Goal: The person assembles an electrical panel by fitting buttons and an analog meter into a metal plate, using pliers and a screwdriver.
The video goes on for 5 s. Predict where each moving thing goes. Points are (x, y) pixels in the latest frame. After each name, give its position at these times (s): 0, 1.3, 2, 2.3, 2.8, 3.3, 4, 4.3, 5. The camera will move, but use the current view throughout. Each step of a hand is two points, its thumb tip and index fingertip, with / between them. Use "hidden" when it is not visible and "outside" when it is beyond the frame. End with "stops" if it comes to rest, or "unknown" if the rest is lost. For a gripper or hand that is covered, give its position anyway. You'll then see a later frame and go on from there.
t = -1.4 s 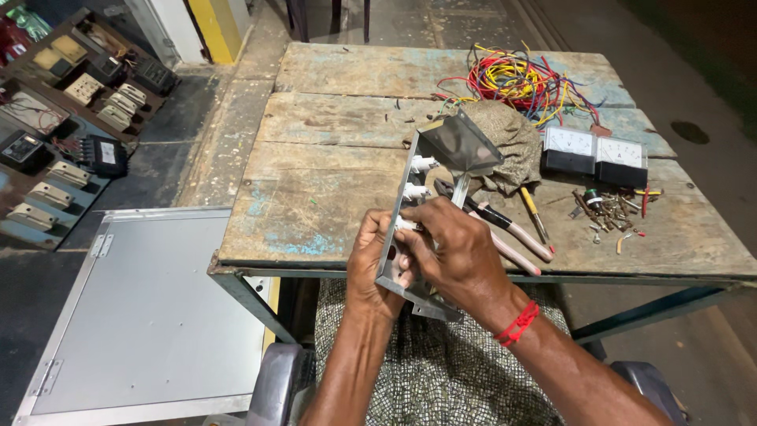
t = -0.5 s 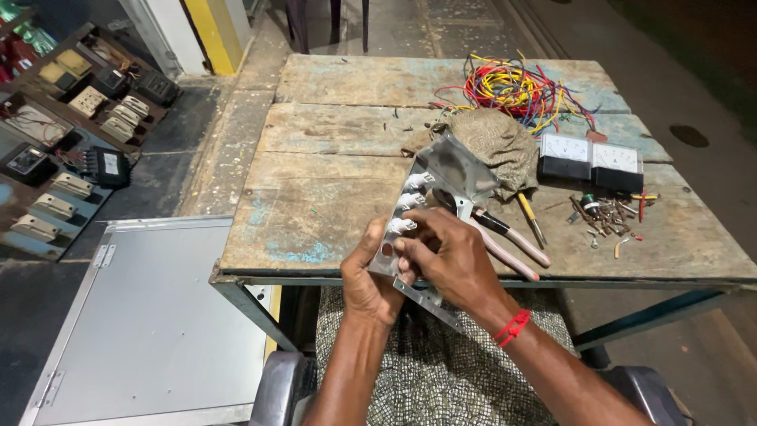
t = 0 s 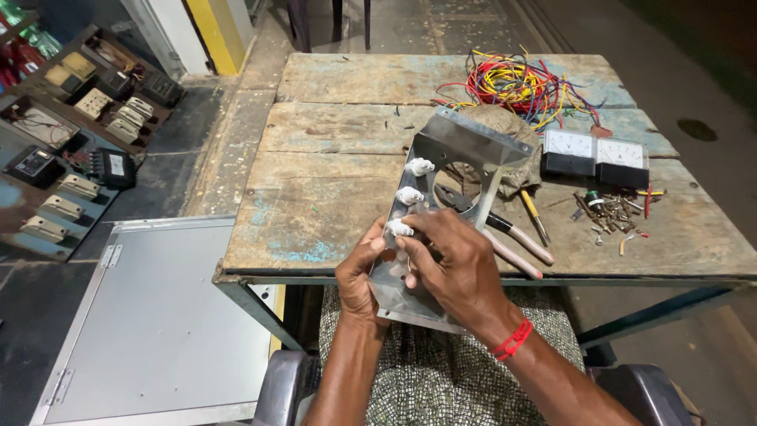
metal panel plate with indicator lamps: (438, 213) (433, 215) (434, 213) (433, 214) (435, 215) (435, 216) (411, 193) (395, 177) (359, 196)
left hand: (378, 239)/(401, 215) (383, 225)/(397, 226) (380, 222)/(397, 223) (381, 228)/(401, 223) (382, 232)/(401, 225) (369, 236)/(395, 214) (393, 234)/(396, 214) (395, 226)/(392, 202) (359, 255)/(339, 211)
right hand: (405, 245)/(407, 221) (405, 242)/(411, 226) (402, 239)/(408, 220) (407, 240)/(409, 222) (407, 239)/(411, 223) (411, 251)/(419, 219) (444, 207)/(427, 208) (441, 180)/(418, 188) (404, 208)/(392, 217)

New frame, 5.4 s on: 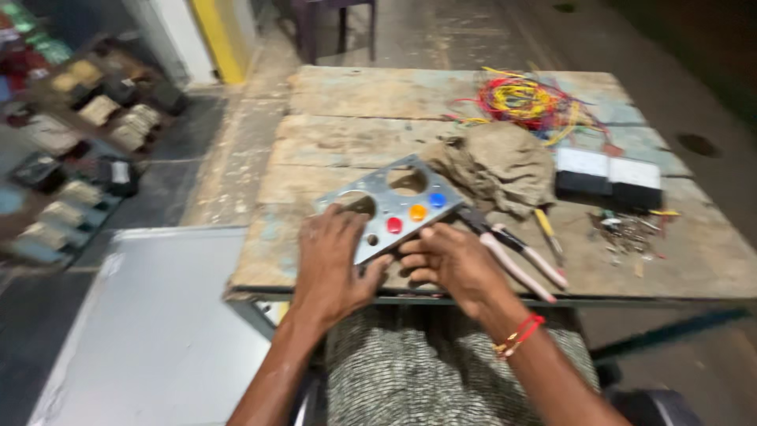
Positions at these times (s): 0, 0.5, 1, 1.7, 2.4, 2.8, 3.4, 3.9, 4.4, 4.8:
green push button: (609, 224) (609, 224) (605, 213) (600, 199) (448, 278) (446, 274) (463, 262) (480, 258) stops
white plastic ring nut: hidden hidden hidden hidden (454, 276) (454, 271) (467, 263) (483, 258) stops
left hand: (385, 260)/(363, 217) (396, 234)/(386, 215) (392, 228)/(386, 217) (381, 228)/(383, 217) (436, 288)/(451, 263) (431, 289)/(442, 267) (435, 276)/(455, 250) (464, 268)/(479, 240) (465, 268)/(483, 241) (470, 270)/(486, 243)
right hand: (425, 231)/(414, 236) (473, 249)/(466, 244) (592, 217)/(607, 218) (588, 206)/(600, 201) (463, 264)/(448, 291) (457, 279)/(453, 289) (468, 273)/(458, 271) (489, 252)/(478, 274) (496, 240)/(471, 274) (495, 267)/(475, 264)

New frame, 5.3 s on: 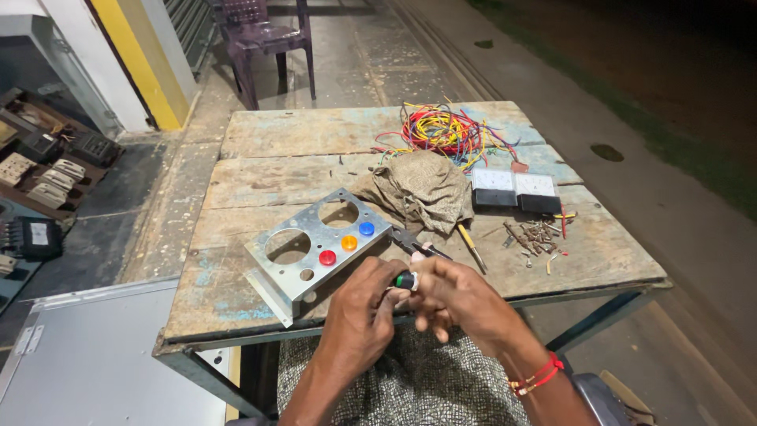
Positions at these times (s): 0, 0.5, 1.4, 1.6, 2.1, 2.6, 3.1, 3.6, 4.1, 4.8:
green push button: (406, 280) (406, 283) (402, 285) (406, 282) (401, 280) (396, 280) (293, 256) (307, 269) (319, 281) (322, 268)
white plastic ring nut: (415, 282) (417, 283) (414, 286) (416, 282) (413, 279) (413, 277) (398, 276) (365, 289) (338, 289) (350, 275)
left hand: (393, 294)/(407, 264) (399, 293)/(406, 267) (392, 295)/(405, 270) (390, 295)/(403, 271) (392, 293)/(399, 272) (386, 291)/(392, 269) (289, 268)/(288, 241) (297, 290)/(305, 267) (314, 315)/(321, 265) (344, 300)/(328, 260)
right hand: (424, 280)/(416, 287) (411, 290)/(409, 287) (419, 261)/(401, 296) (419, 288)/(413, 286) (416, 288)/(407, 282) (411, 284)/(402, 282) (398, 278)/(392, 280) (363, 294)/(360, 296) (338, 290)/(334, 296) (351, 279)/(342, 290)

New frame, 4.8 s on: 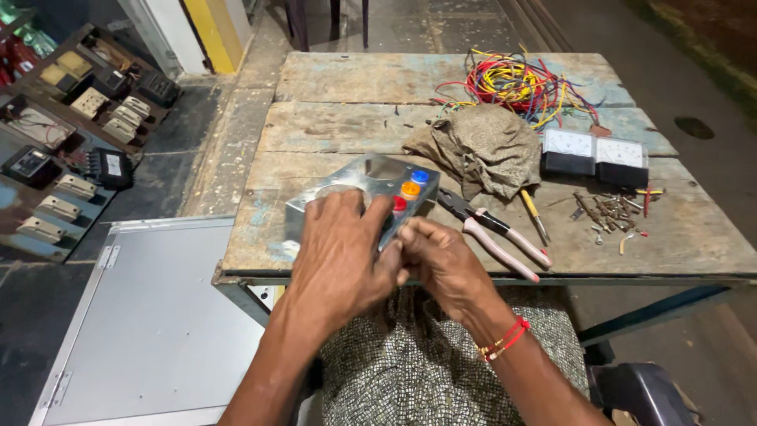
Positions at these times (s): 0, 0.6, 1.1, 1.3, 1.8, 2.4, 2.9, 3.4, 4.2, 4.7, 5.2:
metal panel plate with indicator lamps: (369, 195) (441, 166) (451, 200) (444, 210) (460, 175) (476, 162) (478, 159) (481, 159) (495, 164) (521, 170) (523, 171)
green push button: (377, 213) (386, 196) (418, 239) (415, 242) (437, 208) (451, 197) (454, 198) (454, 199) (467, 207) (489, 214) (488, 210)
white plastic ring nut: (405, 224) (425, 208) (430, 241) (432, 231) (435, 207) (443, 197) (446, 197) (449, 196) (460, 202) (482, 209) (481, 208)
left hand: (397, 248)/(384, 206) (406, 210)/(407, 190) (396, 231)/(418, 222) (393, 236)/(417, 226) (411, 204)/(431, 210) (420, 192)/(441, 191) (421, 193)/(442, 195) (423, 195)/(447, 200) (435, 197)/(458, 204) (454, 201)/(482, 201) (455, 203)/(483, 200)
right hand: (404, 229)/(393, 239) (418, 219)/(413, 199) (422, 252)/(428, 223) (426, 257)/(420, 230) (434, 220)/(441, 198) (447, 207)/(450, 186) (447, 214)/(459, 189) (449, 208)/(462, 196) (461, 216)/(473, 200) (484, 224)/(495, 205) (483, 222)/(493, 203)

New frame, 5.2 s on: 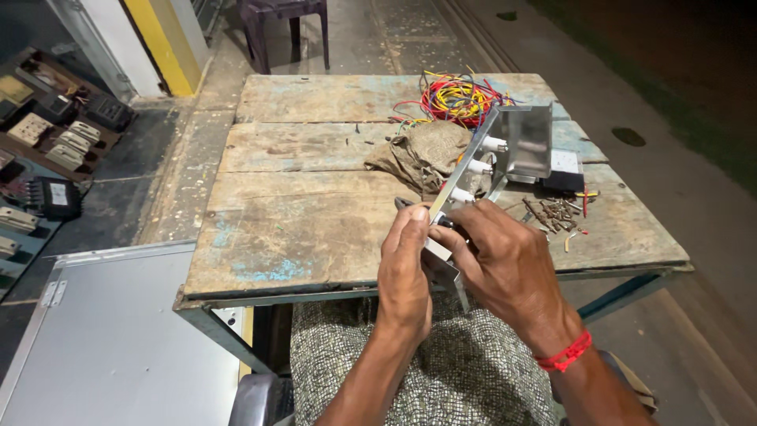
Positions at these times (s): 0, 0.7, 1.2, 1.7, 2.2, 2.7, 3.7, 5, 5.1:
metal panel plate with indicator lamps: (473, 183) (474, 181) (467, 180) (409, 161) (398, 160) (406, 162) (462, 192) (454, 202) (454, 201)
green push button: (445, 221) (444, 223) (435, 217) (378, 200) (365, 197) (374, 200) (431, 231) (425, 230) (425, 230)
white plastic ring nut: (438, 219) (437, 221) (430, 215) (372, 199) (360, 196) (369, 199) (427, 230) hidden hidden
left hand: (414, 216)/(440, 212) (414, 213)/(441, 209) (403, 211)/(424, 209) (346, 196)/(378, 196) (334, 192)/(366, 193) (342, 195)/(373, 202) (404, 223)/(417, 221) (412, 231)/(418, 219) (412, 232)/(417, 220)
right hand: (440, 232)/(448, 214) (439, 242)/(449, 203) (434, 231)/(441, 204) (379, 214)/(387, 182) (372, 214)/(376, 181) (378, 212)/(381, 182) (428, 244)/(434, 213) (431, 246)/(435, 221) (431, 246)/(434, 225)

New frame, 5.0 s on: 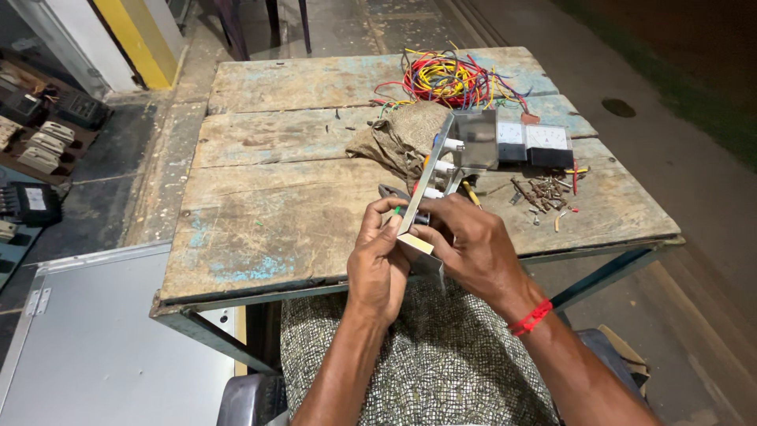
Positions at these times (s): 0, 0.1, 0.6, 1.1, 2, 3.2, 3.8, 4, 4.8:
metal panel plate with indicator lamps: (438, 183) (438, 183) (440, 182) (437, 182) (438, 182) (424, 184) (434, 198) stops
left hand: (395, 216)/(402, 203) (396, 217)/(401, 204) (397, 216)/(400, 201) (395, 218)/(399, 202) (397, 216)/(401, 200) (381, 217)/(386, 207) (382, 234)/(388, 212) (379, 233)/(385, 213) (384, 237)/(384, 214)
right hand: (416, 231)/(418, 204) (415, 231)/(418, 209) (418, 235)/(421, 200) (413, 227)/(416, 207) (416, 230)/(418, 197) (406, 229)/(400, 203) (401, 234)/(403, 208) (398, 236)/(401, 210) (396, 237)/(396, 211)

